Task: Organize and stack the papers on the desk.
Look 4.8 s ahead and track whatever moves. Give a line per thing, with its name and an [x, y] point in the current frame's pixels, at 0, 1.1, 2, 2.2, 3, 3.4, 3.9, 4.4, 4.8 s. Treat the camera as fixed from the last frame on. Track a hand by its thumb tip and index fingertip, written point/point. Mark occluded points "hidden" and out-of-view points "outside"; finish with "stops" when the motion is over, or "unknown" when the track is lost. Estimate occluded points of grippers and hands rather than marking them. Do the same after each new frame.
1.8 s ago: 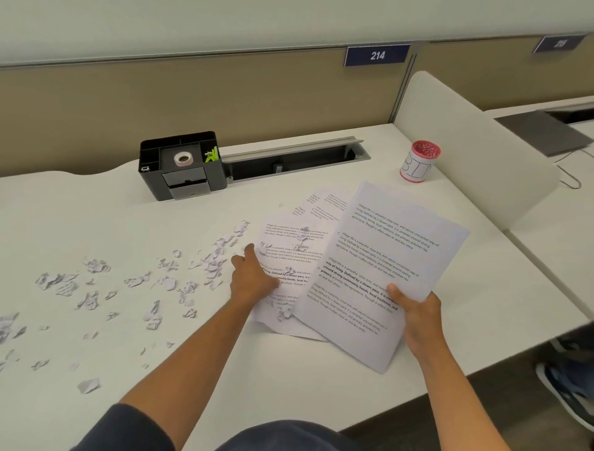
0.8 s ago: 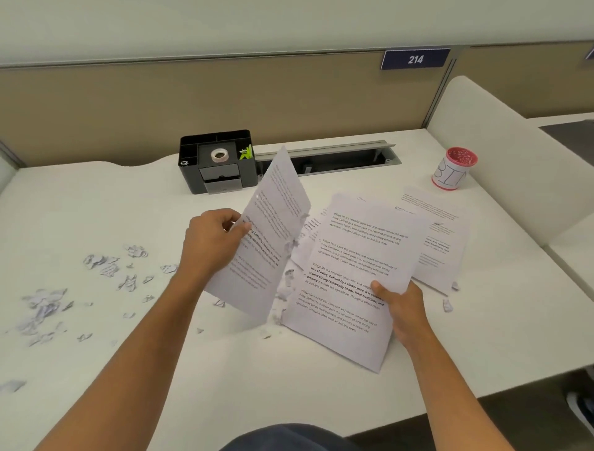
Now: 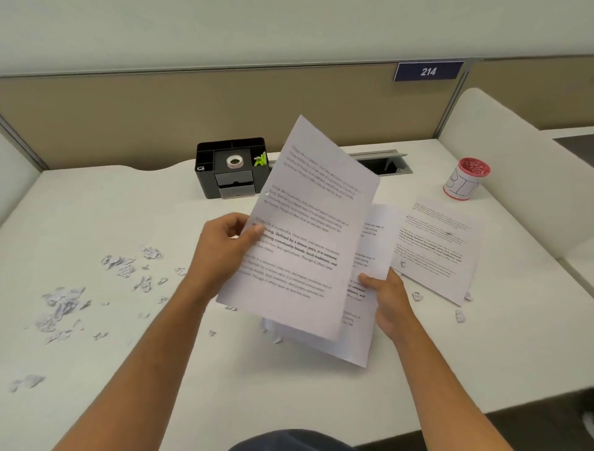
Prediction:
stack of printed papers: [357, 288] [322, 284] [432, 302] [433, 301] [421, 286] [408, 276] [395, 272] [341, 274] [334, 266]
printed paper sheet: [302, 228] [323, 280] hidden hidden hidden hidden hidden hidden hidden
small bunch of printed sheets: [364, 216] [364, 216] [364, 216] [380, 246] [392, 225] [398, 187] [371, 201] [362, 254] hidden
left hand: [262, 225]/[263, 228] [305, 271]/[293, 255] [357, 236]/[331, 215] [357, 241]/[334, 215] [345, 216]/[337, 207] [326, 186]/[321, 172] [292, 209]/[281, 192] [300, 255]/[296, 246] [315, 270]/[294, 243]
right hand: [358, 278]/[359, 260] [347, 285]/[347, 269] [459, 309]/[459, 292] [462, 307]/[463, 292] [448, 293]/[447, 278] [433, 279]/[432, 264] [409, 266]/[406, 250] [386, 259]/[375, 250] [364, 250]/[354, 244]

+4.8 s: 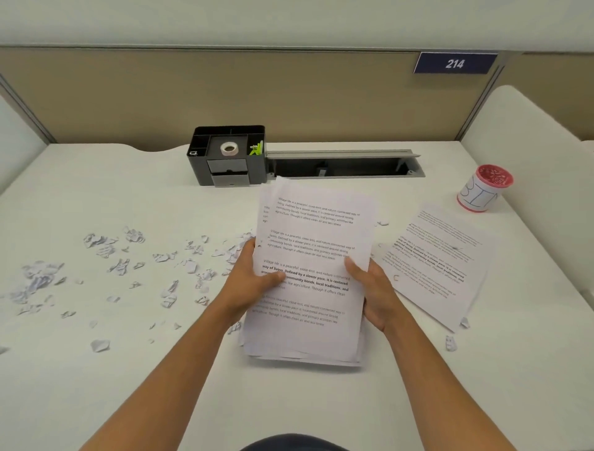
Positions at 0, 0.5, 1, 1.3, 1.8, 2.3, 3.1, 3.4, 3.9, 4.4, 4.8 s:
stack of printed papers: [311, 272] [324, 232] [336, 234] [352, 219] [358, 236] [355, 237] [347, 236] [336, 222] [310, 216] [305, 222] [304, 223]
printed paper sheet: [436, 263] [436, 263] [436, 263] [436, 263] [436, 263] [436, 263] [436, 263] [436, 263] [436, 263] [458, 270] [494, 277]
left hand: [288, 273]/[271, 241] [259, 227]/[273, 221] [272, 234]/[278, 222] [284, 231]/[291, 224] [301, 243]/[310, 229] [294, 248]/[292, 242] [321, 248]/[314, 228] [313, 239]/[309, 222] [294, 232]/[287, 213] [289, 237]/[282, 218] [289, 237]/[281, 216]
right hand: [345, 257]/[338, 249] [352, 248]/[353, 226] [361, 252]/[364, 230] [375, 250]/[379, 229] [379, 262]/[390, 241] [383, 261]/[393, 242] [373, 266]/[381, 243] [410, 272]/[422, 259] [444, 277]/[486, 283] [472, 279]/[480, 265] [500, 262]/[504, 229]

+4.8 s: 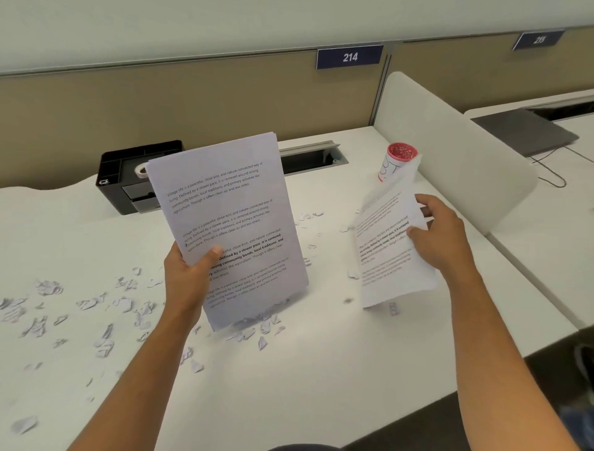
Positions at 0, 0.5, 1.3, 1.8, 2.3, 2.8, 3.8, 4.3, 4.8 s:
stack of printed papers: [232, 231] [226, 238] [233, 297] [228, 297] [166, 250] [133, 289] [57, 248] [92, 235] [134, 285]
printed paper sheet: [390, 242] [359, 204] [224, 286] [202, 305] hidden hidden hidden hidden hidden
left hand: [220, 248]/[207, 230] [214, 255]/[199, 235] [204, 302]/[204, 279] [153, 284]/[187, 281] [122, 279]/[119, 260] [99, 320]/[87, 303] [60, 290]/[35, 274] [93, 284]/[82, 261] [42, 330]/[24, 317]
right hand: [412, 227]/[409, 197] [411, 196]/[412, 163] [292, 269]/[290, 265] [258, 296]/[259, 267] [208, 271]/[212, 240] [173, 294]/[172, 265] [189, 285]/[218, 247] [166, 289]/[182, 256] [204, 279]/[202, 258]

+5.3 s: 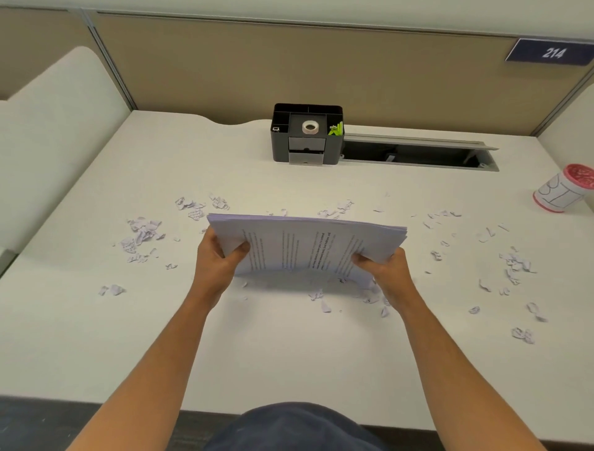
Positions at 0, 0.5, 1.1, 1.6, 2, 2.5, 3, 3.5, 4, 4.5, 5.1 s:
stack of printed papers: [304, 246] [305, 241] [311, 206] [336, 183] [347, 165] [311, 207] [314, 209] [310, 192] [309, 165] [308, 201] [289, 233]
left hand: [250, 245]/[238, 223] [251, 244]/[240, 225] [251, 218]/[245, 200] [282, 229]/[272, 210] [269, 227]/[256, 217] [279, 222]/[272, 202] [282, 226]/[277, 206] [283, 213]/[278, 196] [295, 211]/[284, 191] [242, 230]/[231, 216] [232, 240]/[225, 219]
right hand: [352, 256]/[359, 235] [352, 259]/[358, 241] [368, 243]/[391, 232] [346, 223]/[355, 203] [365, 202]/[371, 185] [342, 222]/[347, 203] [342, 230]/[349, 207] [351, 229]/[363, 213] [342, 240]/[349, 215] [354, 231]/[360, 215] [338, 240]/[340, 224]

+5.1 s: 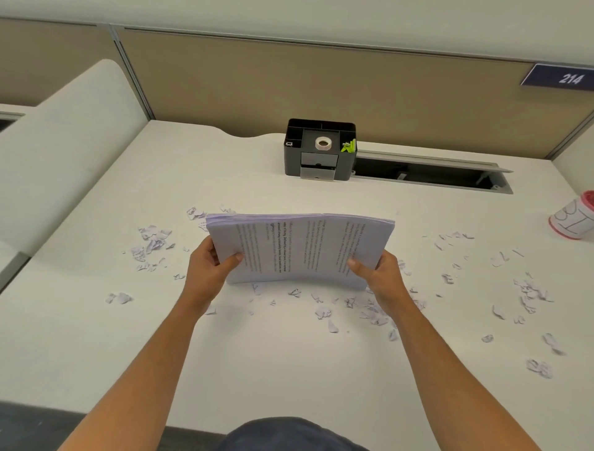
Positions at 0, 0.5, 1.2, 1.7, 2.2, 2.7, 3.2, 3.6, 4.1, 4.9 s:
stack of printed papers: [299, 249] [297, 248] [308, 185] [343, 189] [336, 211] [323, 226] [320, 220] [289, 218] [266, 218] [224, 157]
left hand: [241, 254]/[236, 233] [247, 252]/[238, 232] [250, 225]/[240, 202] [263, 235]/[248, 227] [288, 227]/[276, 221] [286, 235]/[282, 213] [280, 229]/[275, 216] [255, 224]/[250, 210] [206, 204]/[210, 205] [217, 203]/[216, 198]
right hand: [349, 259]/[351, 242] [347, 263]/[349, 247] [354, 244]/[358, 226] [356, 223]/[366, 202] [355, 228]/[360, 206] [347, 243]/[349, 224] [338, 245]/[343, 228] [317, 242]/[319, 223] [288, 230]/[292, 215] [239, 162]/[245, 156]

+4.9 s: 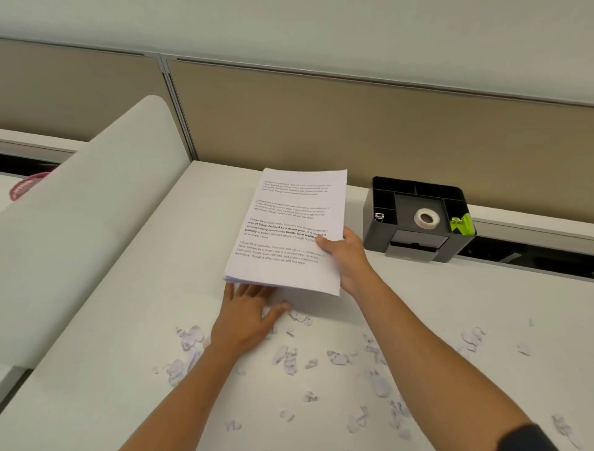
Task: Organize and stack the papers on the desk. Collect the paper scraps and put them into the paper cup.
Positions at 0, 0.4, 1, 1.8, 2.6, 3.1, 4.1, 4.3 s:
left hand: [286, 302]/[278, 284] [286, 301]/[278, 273] [287, 301]/[278, 273] [291, 331]/[296, 306] [275, 267]/[261, 242] [254, 230]/[246, 222] [263, 229]/[252, 217] [262, 231]/[252, 218]
right hand: [315, 241]/[320, 230] [311, 226]/[316, 217] [318, 218]/[329, 224] [309, 333]/[304, 304] [334, 277]/[342, 264] [335, 244]/[336, 246] [335, 217]/[339, 209] [335, 218]/[342, 210]

